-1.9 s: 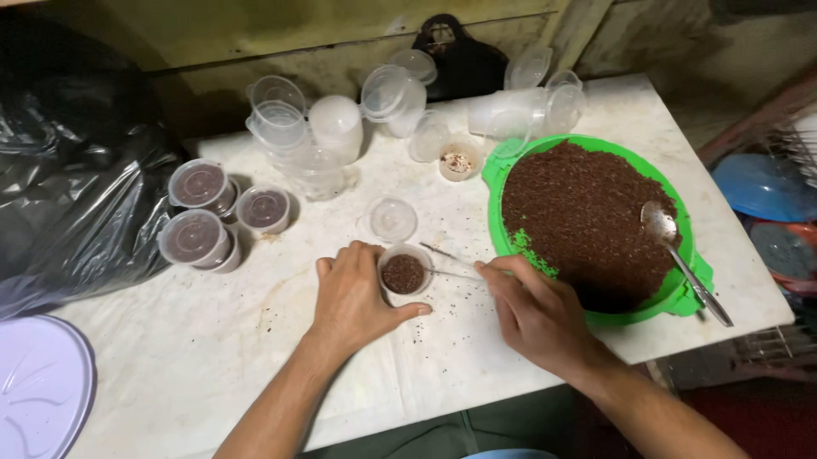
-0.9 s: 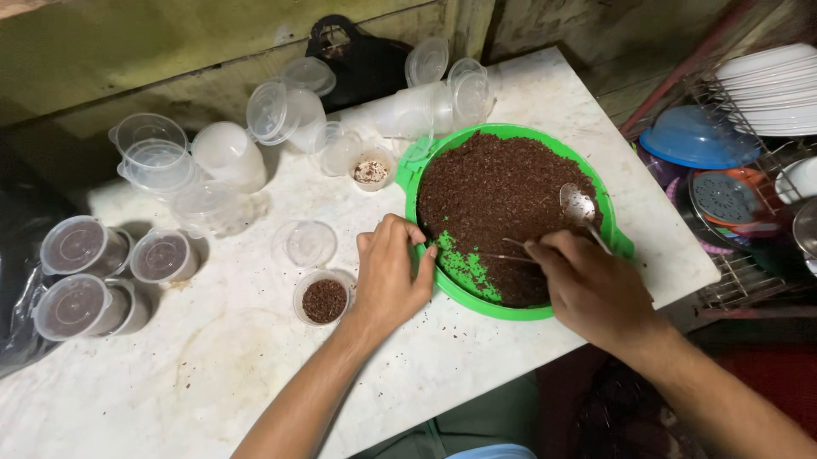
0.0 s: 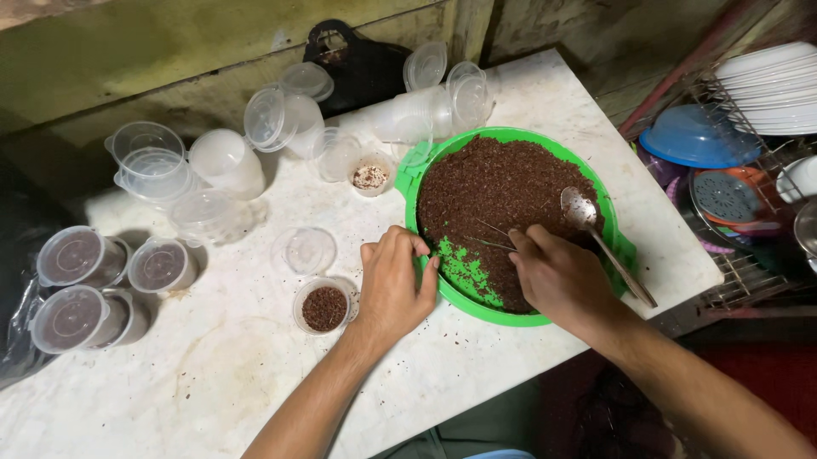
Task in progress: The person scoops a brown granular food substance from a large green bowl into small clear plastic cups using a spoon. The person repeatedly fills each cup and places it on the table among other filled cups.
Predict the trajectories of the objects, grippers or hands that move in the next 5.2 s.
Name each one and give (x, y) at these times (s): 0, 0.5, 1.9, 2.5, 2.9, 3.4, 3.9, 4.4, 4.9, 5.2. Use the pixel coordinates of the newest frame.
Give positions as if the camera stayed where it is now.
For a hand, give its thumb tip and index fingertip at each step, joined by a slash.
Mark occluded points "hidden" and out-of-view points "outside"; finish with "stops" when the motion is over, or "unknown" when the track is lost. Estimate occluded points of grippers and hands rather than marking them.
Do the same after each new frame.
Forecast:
metal tongs: (508, 242) (512, 245) (532, 232) (539, 232) (545, 232) (472, 262) (373, 282) (357, 298) (312, 286) (339, 274)
left hand: (434, 262)/(425, 255) (433, 262)/(424, 256) (434, 264)/(427, 254) (420, 209)/(440, 195) (430, 207)/(472, 188) (377, 241)/(426, 217) (210, 314)/(244, 278) (325, 357)/(294, 300) (336, 338)/(305, 300) (337, 336)/(307, 296)
right hand: (514, 254)/(512, 236) (520, 254)/(525, 248) (556, 240)/(543, 238) (562, 237)/(545, 236) (567, 240)/(549, 239) (492, 264)/(474, 268) (391, 283)/(385, 288) (375, 305)/(377, 296) (310, 293)/(297, 282) (341, 268)/(333, 269)

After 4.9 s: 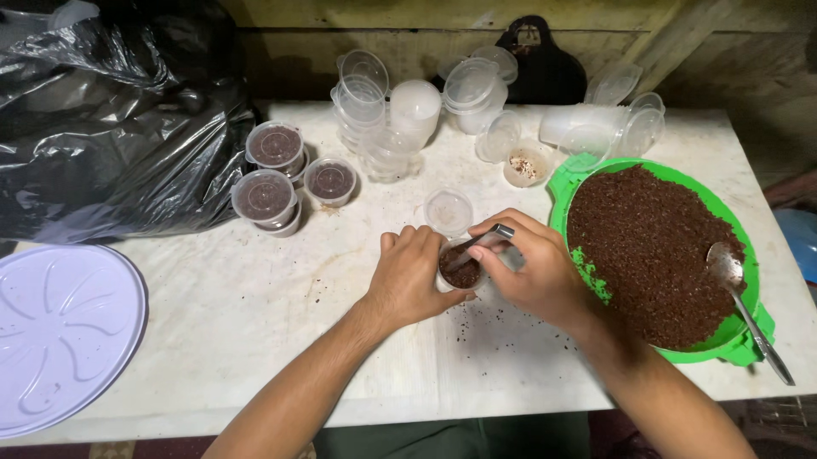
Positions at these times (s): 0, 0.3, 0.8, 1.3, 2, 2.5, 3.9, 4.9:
metal tongs: (480, 242) (509, 240) (515, 248) (509, 255) (508, 254) (505, 263) (506, 257) (495, 269)
right hand: (475, 248)/(469, 234) (512, 236)/(505, 234) (514, 245)/(511, 245) (501, 253)/(497, 250) (500, 256)/(494, 254) (498, 261)/(494, 261) (498, 255)/(490, 253) (480, 269)/(479, 268)

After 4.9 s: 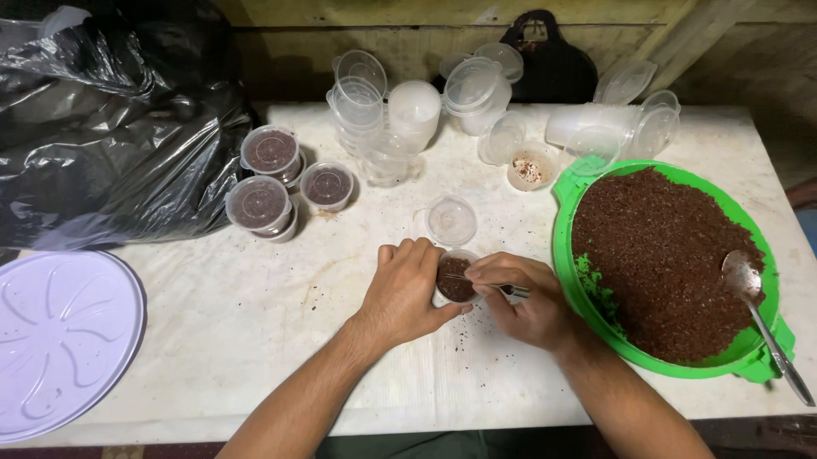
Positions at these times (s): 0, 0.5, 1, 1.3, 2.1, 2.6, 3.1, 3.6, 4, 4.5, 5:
metal tongs: (493, 283) (508, 268) (492, 281) (503, 274) (506, 271) (515, 270) (511, 267) (509, 268) (500, 282) (505, 282) (505, 278)
right hand: (477, 282)/(475, 281) (501, 268)/(495, 263) (483, 277)/(480, 279) (494, 273)/(492, 271) (500, 270)/(494, 270) (508, 266)/(503, 268) (504, 266)/(500, 268) (498, 266)/(494, 265) (482, 275)/(480, 277) (487, 275)/(485, 279) (491, 270)/(485, 271)

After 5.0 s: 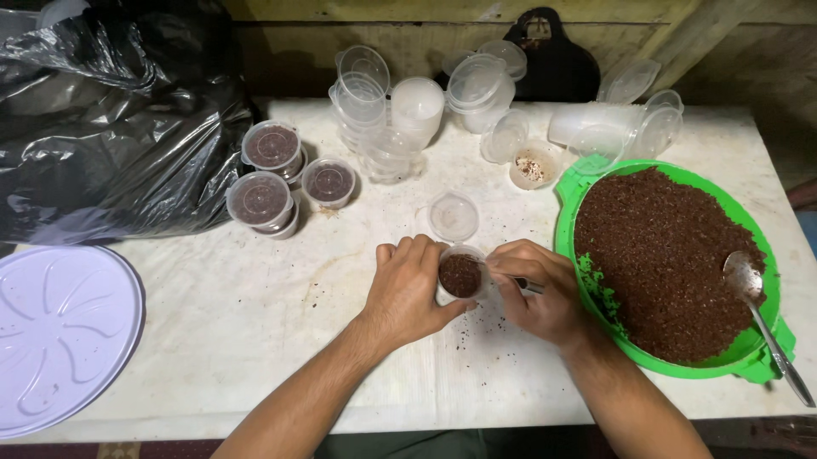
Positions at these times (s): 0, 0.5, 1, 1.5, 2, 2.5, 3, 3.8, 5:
metal tongs: (509, 275) (528, 265) (525, 266) (510, 274) (533, 272) (528, 271) (532, 270) (513, 294) (510, 285)
left hand: (463, 306)/(444, 257) (464, 301)/(446, 259) (463, 302)/(443, 260) (469, 302)/(443, 259) (469, 294)/(446, 255) (465, 305)/(454, 238) (466, 294)/(455, 233) (469, 299)/(451, 240) (473, 301)/(451, 242)
right hand: (495, 268)/(489, 269) (522, 262)/(519, 262) (519, 262)/(515, 262) (496, 267)/(489, 264) (525, 266)/(519, 263) (524, 266)/(520, 262) (527, 265)/(525, 262) (516, 310)/(525, 298) (532, 301)/(518, 291)

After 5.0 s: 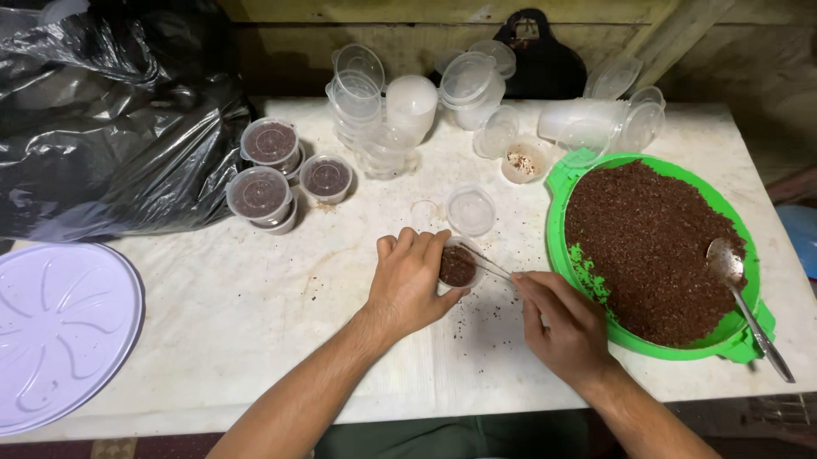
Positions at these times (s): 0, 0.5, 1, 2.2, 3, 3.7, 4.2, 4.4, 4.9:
metal tongs: (504, 274) (499, 278) (500, 282) (677, 286) (664, 281) (668, 301) (662, 292) (664, 288) (647, 268)
small clear hinged-lid cup of brown granules: (458, 264) (459, 263) (459, 264) (482, 262) stops
left hand: (468, 292)/(446, 235) (472, 292)/(445, 237) (471, 294)/(445, 238) (528, 318)/(522, 290) (585, 296)/(572, 280) stops
right hand: (526, 289)/(512, 279) (523, 289)/(509, 286) (518, 293)/(509, 283) (697, 302)/(692, 285) (680, 292)/(672, 282) (690, 311)/(671, 291) (679, 302)/(670, 294) (677, 301)/(668, 290) (653, 280)/(646, 271)

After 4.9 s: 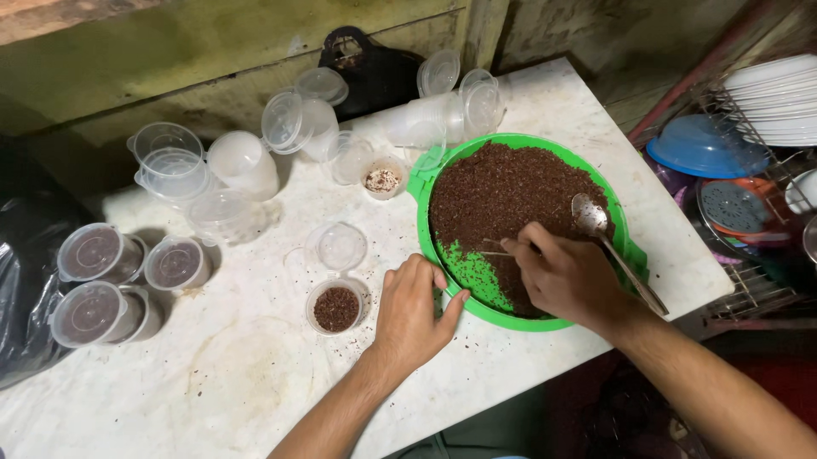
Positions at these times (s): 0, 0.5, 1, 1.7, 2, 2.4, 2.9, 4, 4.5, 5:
metal tongs: (511, 250) (510, 254) (524, 244) (512, 245) (516, 244) (528, 233) (533, 231) (502, 258) (406, 275) (374, 291)
left hand: (465, 297)/(442, 290) (465, 297)/(441, 290) (465, 298)/(442, 291) (465, 297)/(442, 291) (465, 298)/(441, 291) (465, 297)/(441, 291) (463, 298)/(441, 290) (410, 234)/(459, 211) (295, 269)/(347, 231) (207, 300)/(250, 261)
right hand: (520, 259)/(510, 253) (522, 259)/(515, 251) (535, 261)/(533, 244) (519, 253)/(522, 248) (527, 250)/(522, 245) (544, 235)/(532, 229) (545, 236)/(535, 227) (533, 266)/(517, 255) (435, 277)/(422, 279) (389, 293)/(381, 291)

